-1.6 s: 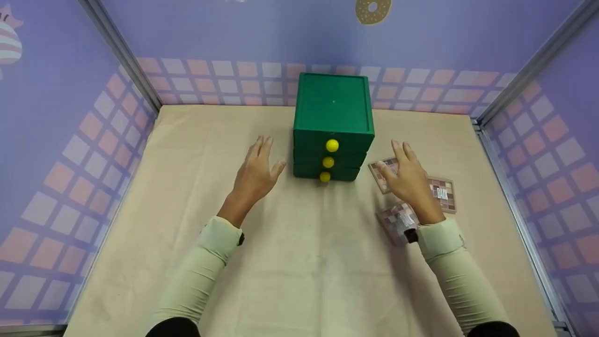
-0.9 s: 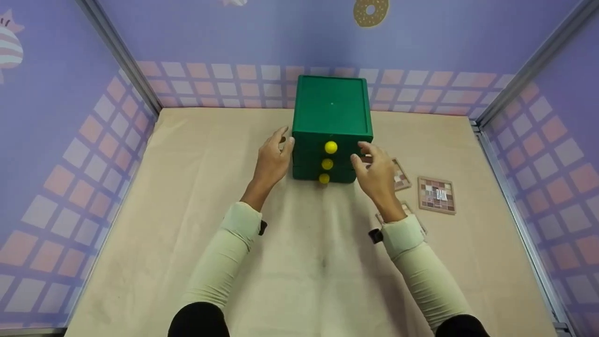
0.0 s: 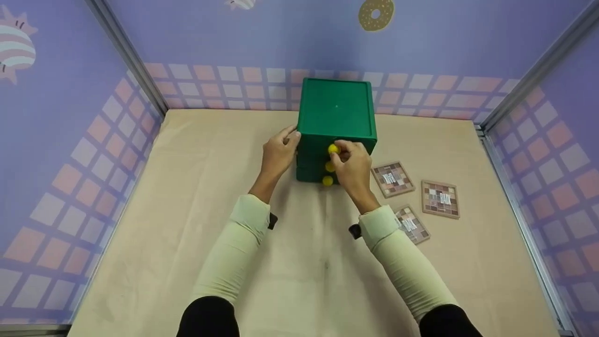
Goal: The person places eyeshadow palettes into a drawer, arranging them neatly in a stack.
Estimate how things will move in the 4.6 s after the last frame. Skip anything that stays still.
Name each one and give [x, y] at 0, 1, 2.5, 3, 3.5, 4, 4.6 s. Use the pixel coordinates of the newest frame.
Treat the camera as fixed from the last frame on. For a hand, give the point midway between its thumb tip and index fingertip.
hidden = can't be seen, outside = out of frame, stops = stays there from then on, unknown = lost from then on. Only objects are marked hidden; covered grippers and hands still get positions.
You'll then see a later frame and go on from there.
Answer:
green drawer with yellow knob: [336, 143] [336, 150] [337, 171] stops
right hand: [330, 145] [331, 154] [333, 195] [373, 195] [397, 217] [399, 232] [401, 232]

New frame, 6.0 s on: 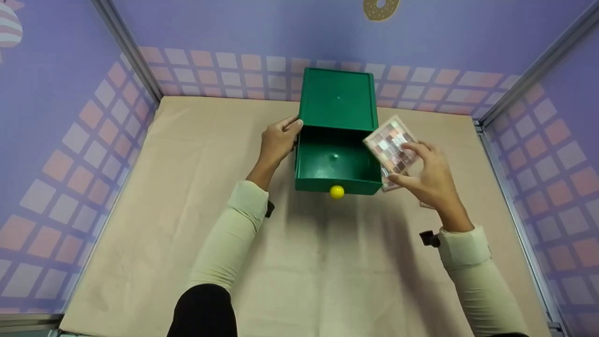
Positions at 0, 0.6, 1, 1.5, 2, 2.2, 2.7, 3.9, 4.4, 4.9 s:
square eyeshadow palette: [393, 145] [344, 151] [333, 154] [332, 157] [331, 163] stops
right hand: [393, 159] [349, 160] [339, 160] [334, 158] [342, 144] [351, 131] [386, 119] [387, 163] [384, 174] [383, 175]

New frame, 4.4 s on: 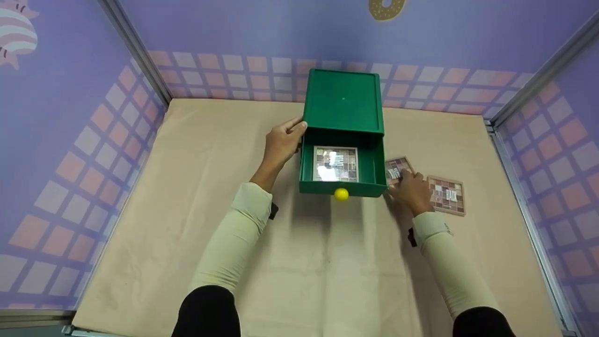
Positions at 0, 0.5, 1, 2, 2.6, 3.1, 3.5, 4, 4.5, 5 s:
square eyeshadow palette: [399, 174] [400, 174] [399, 171] [410, 127] [381, 126] [354, 147] [342, 160] [337, 161] stops
right hand: [391, 175] [390, 177] [391, 174] [403, 135] [380, 138] [360, 156] [352, 167] [345, 166] [360, 144] [402, 142]

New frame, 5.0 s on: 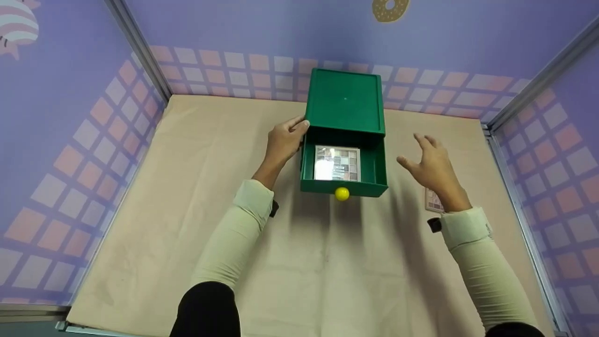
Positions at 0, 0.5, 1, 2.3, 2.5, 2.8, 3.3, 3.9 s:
square eyeshadow palette: [442, 197] [442, 197] [443, 196] [443, 196] [444, 196] [442, 192] [432, 167] [406, 145]
right hand: [403, 143] [426, 169] [429, 194] [432, 199] [434, 198] [433, 193] [425, 171] [403, 155]

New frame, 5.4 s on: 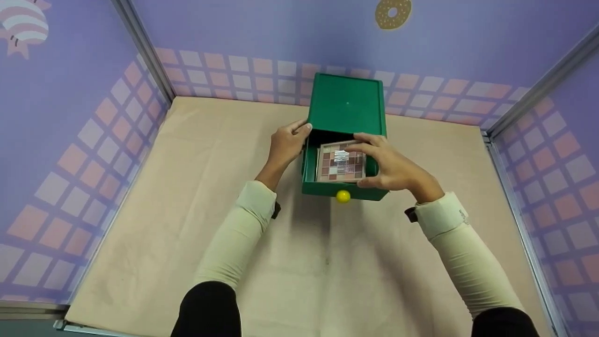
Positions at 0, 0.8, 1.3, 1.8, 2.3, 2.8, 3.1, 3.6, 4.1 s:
green drawer with yellow knob: [345, 168] [345, 168] [345, 168] [345, 169] [345, 168] [345, 164] [345, 159] [345, 148] [347, 142]
right hand: [348, 162] [358, 153] [347, 180] [339, 195] [339, 194] [339, 183] [339, 172] [340, 151] [340, 143]

